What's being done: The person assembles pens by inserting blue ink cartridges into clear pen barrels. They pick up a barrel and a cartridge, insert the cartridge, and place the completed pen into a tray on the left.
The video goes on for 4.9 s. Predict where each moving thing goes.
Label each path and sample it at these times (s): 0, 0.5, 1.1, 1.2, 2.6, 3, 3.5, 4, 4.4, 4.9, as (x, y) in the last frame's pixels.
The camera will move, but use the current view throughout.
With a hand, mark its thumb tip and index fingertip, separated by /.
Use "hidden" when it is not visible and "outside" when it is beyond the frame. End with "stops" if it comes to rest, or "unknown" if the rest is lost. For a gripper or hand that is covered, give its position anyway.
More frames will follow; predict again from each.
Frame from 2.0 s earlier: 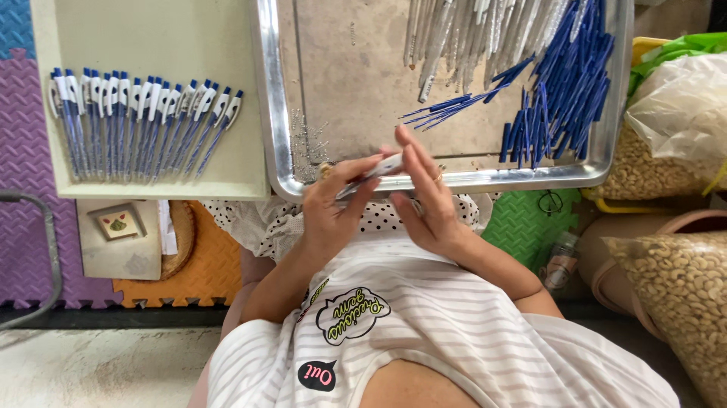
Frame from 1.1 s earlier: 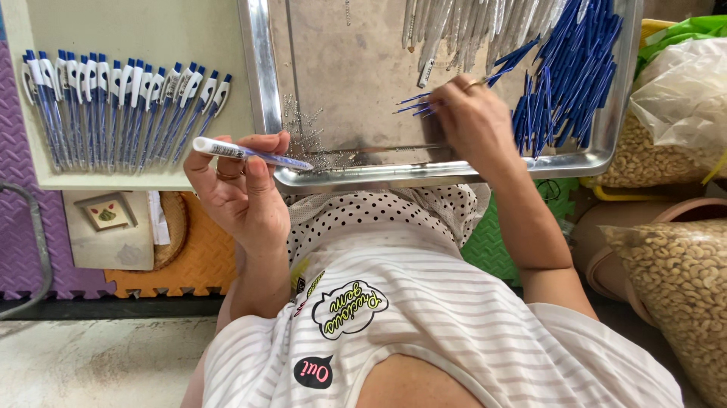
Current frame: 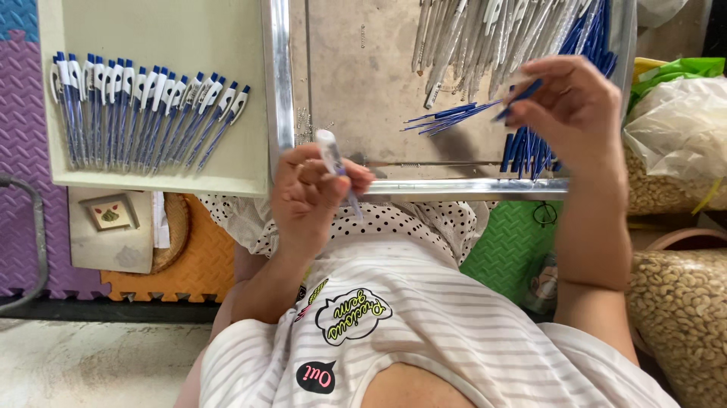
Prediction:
clear pen barrel with white clip: (338, 172) (384, 203) (396, 207) (402, 209) (416, 193) (421, 205) (424, 182) (423, 184) (431, 182) (431, 179)
blue pen plunger: (518, 101) (459, 161) (453, 163) (449, 165) (451, 161) (438, 193) (462, 143) (458, 144) (468, 144) (463, 141)
left hand: (343, 183)/(328, 157) (395, 212)/(385, 179) (404, 220)/(401, 193) (403, 223)/(406, 194) (413, 208)/(421, 175) (417, 219)/(431, 191) (416, 207)/(433, 169) (419, 208)/(434, 169) (422, 208)/(434, 169) (428, 205)/(438, 166)
right hand: (516, 101)/(525, 75) (482, 149)/(463, 138) (477, 151)/(453, 140) (471, 152)/(449, 138) (474, 149)/(456, 146) (488, 165)/(457, 179) (495, 149)/(483, 120) (490, 155)/(482, 130) (493, 140)/(498, 134) (490, 142)/(493, 129)

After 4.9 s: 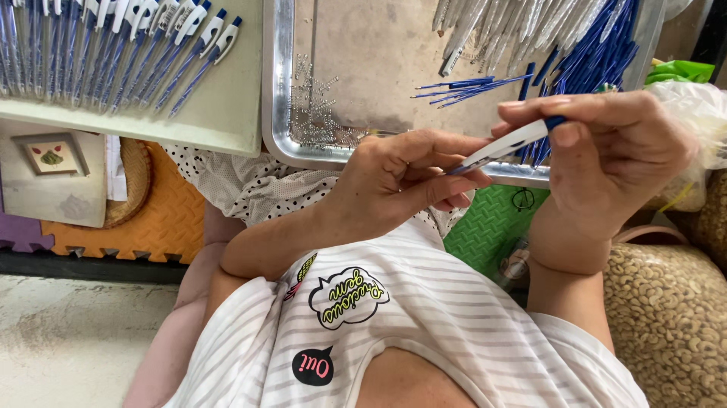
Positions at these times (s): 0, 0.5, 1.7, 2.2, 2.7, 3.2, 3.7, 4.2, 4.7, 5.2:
clear pen barrel with white clip: (475, 161) (475, 156) (471, 148) (467, 139) (457, 133) (424, 150) (422, 154) (235, 53) (201, 58) (204, 51)
blue pen plunger: (551, 122) (554, 114) (526, 118) (516, 93) (505, 89) (473, 133) (469, 121) (259, 0) (239, 18) (234, 11)
left hand: (465, 189)/(484, 146) (461, 185)/(479, 143) (437, 152)/(443, 130) (448, 144)/(453, 112) (436, 139)/(444, 108) (412, 150)/(426, 134) (418, 155)/(425, 130) (247, 62)/(222, 32) (213, 68)/(208, 47) (206, 64)/(207, 51)
right hand: (564, 127)/(558, 111) (588, 152)/(569, 77) (543, 94)/(442, 122) (457, 157)/(440, 67) (418, 136)/(432, 58) (477, 122)/(421, 115) (400, 160)/(410, 97) (458, 146)/(461, 81) (511, 138)/(507, 105) (476, 101)/(474, 94)

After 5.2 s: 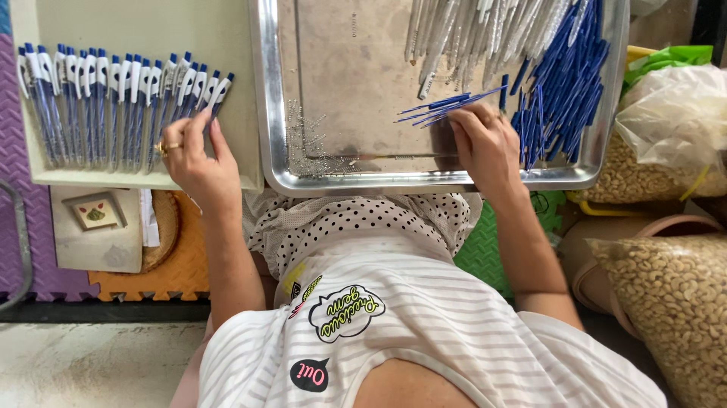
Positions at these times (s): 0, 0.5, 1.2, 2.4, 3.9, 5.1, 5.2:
thin blue ink cartridge: (445, 107) (443, 117) (465, 151) (499, 172) (492, 152) (502, 154) (498, 155)
clear pen barrel with white clip: (437, 48) (437, 48) (437, 48) (437, 48) (436, 41) (380, 187) (385, 187)
small metal spring: hidden hidden (417, 159) (421, 176) (473, 158) (451, 172) (446, 175)
left hand: (213, 122)/(212, 112) (400, 168)/(400, 156) (410, 167)/(416, 153) (411, 176)/(416, 168) (425, 87)/(430, 55) (388, 192)/(407, 163) (391, 192)/(404, 161)
right hand: (453, 121)/(450, 116) (455, 114)/(451, 101) (486, 154)/(485, 151) (472, 180)/(490, 168) (514, 148)/(514, 140) (543, 146)/(538, 134) (537, 148)/(531, 137)

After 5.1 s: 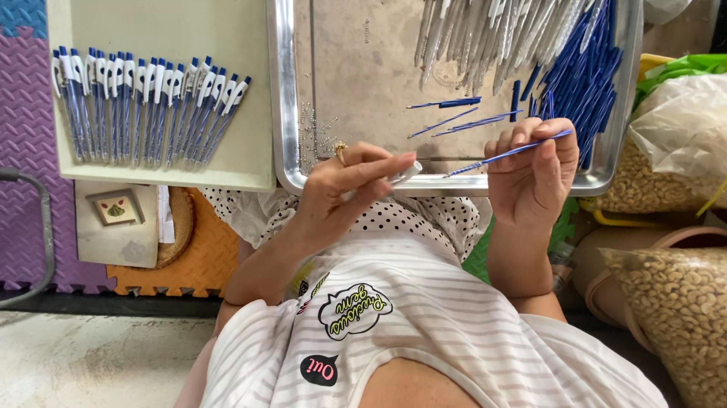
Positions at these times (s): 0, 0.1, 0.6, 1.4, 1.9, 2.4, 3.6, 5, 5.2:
thin blue ink cartridge: (508, 153) (504, 154) (498, 153) (416, 150) (373, 164) (354, 162) (379, 201) hidden hidden
clear pen barrel with white clip: (384, 181) (390, 181) (385, 178) (385, 167) (364, 170) (355, 169) (380, 199) (385, 188) (393, 188)
blue pen plunger: (459, 102) (459, 102) (459, 102) (459, 102) (459, 102) (460, 99) (469, 182) (458, 163) (459, 161)
left hand: (391, 186)/(411, 158) (395, 186)/(408, 155) (400, 182)/(407, 162) (397, 166)/(400, 146) (368, 176)/(366, 158) (358, 176)/(348, 160) (402, 206)/(394, 185) (415, 193)/(412, 172) (421, 194)/(418, 170)
right hand: (549, 145)/(545, 133) (543, 146)/(537, 136) (532, 147)/(531, 140) (423, 145)/(430, 135) (403, 177)/(402, 149) (477, 101)/(475, 88) (480, 179)/(493, 153) (455, 173)/(460, 154) (458, 172)/(456, 153)

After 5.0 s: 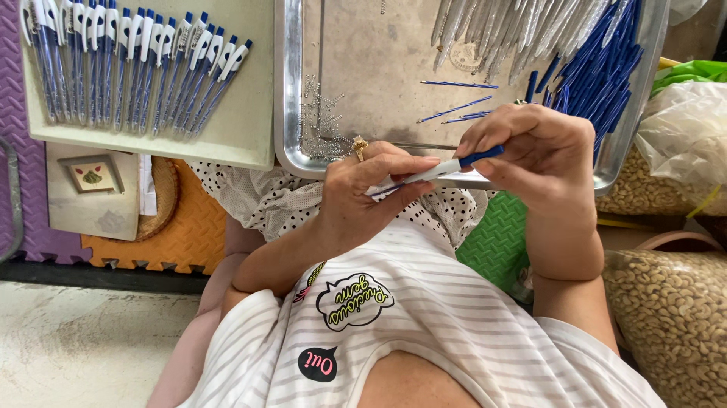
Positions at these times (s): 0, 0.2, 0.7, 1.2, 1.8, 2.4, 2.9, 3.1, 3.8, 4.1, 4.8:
clear pen barrel with white clip: (407, 180) (413, 180) (420, 166) (421, 149) (442, 162) (453, 163) (453, 161) (451, 147) (456, 148) stops
blue pen plunger: (479, 156) (482, 154) (485, 140) (499, 112) (513, 122) (514, 130) (509, 127) (502, 111) (509, 112) (512, 115) (499, 115)
left hand: (430, 186)/(430, 163) (435, 187)/(437, 161) (435, 169)/(438, 152) (431, 160)/(444, 129) (441, 188)/(461, 145) (449, 183)/(457, 187) (454, 184)/(469, 171) (451, 168)/(463, 145) (452, 155)/(466, 143) (453, 160)/(465, 130) (445, 153)/(460, 140)
right hand: (475, 167)/(483, 147) (479, 167)/(479, 146) (474, 146)/(474, 134) (494, 109)/(496, 101) (501, 134)/(500, 112) (527, 107)/(454, 148) (521, 111)/(445, 136) (491, 174)/(456, 97) (459, 149)/(428, 116) (525, 92)/(426, 138) (431, 145)/(430, 106)

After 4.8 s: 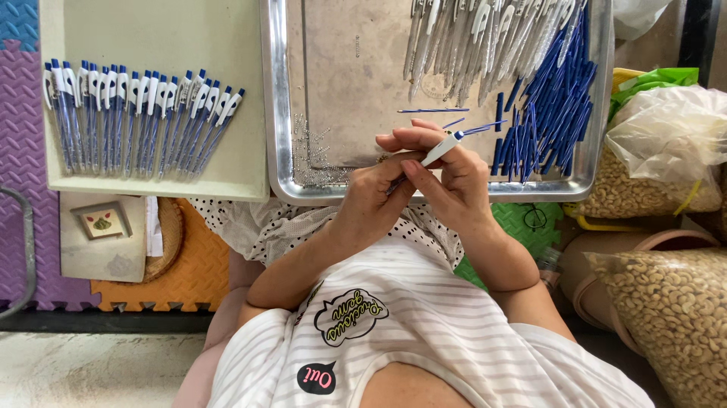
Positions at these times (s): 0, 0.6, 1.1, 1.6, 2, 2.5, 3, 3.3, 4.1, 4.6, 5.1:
clear pen barrel with white clip: (423, 163) (227, 123) (226, 128) (233, 133) stops
blue pen plunger: (458, 135) (245, 73) (247, 92) (254, 95) stops
thin blue ink cartridge: (434, 110) (434, 110) (434, 110) (434, 110) (431, 107) (502, 141) (516, 138) (476, 171) (425, 168) (425, 161) (495, 156)
small metal spring: hidden hidden hidden hidden hidden hidden (333, 138) (366, 177) (391, 180) (415, 169) (484, 168)
left hand: (418, 172)/(430, 160) (244, 121)/(239, 96) (234, 135)/(220, 116) (215, 130)/(208, 122) (210, 129)/(208, 121) (360, 172)/(353, 167) (334, 140)/(330, 139) (366, 182)/(361, 174) (386, 188)/(385, 183) (411, 174)/(412, 169) (438, 40)/outside
right hand: (403, 166)/(398, 132) (440, 165)/(438, 133) (449, 157)/(448, 141) (453, 119)/(450, 113) (448, 108)/(438, 94) (498, 162)/(499, 145) (520, 145)/(512, 131) (479, 176)/(476, 162) (428, 172)/(408, 163) (433, 161)/(422, 154) (504, 150)/(502, 143)

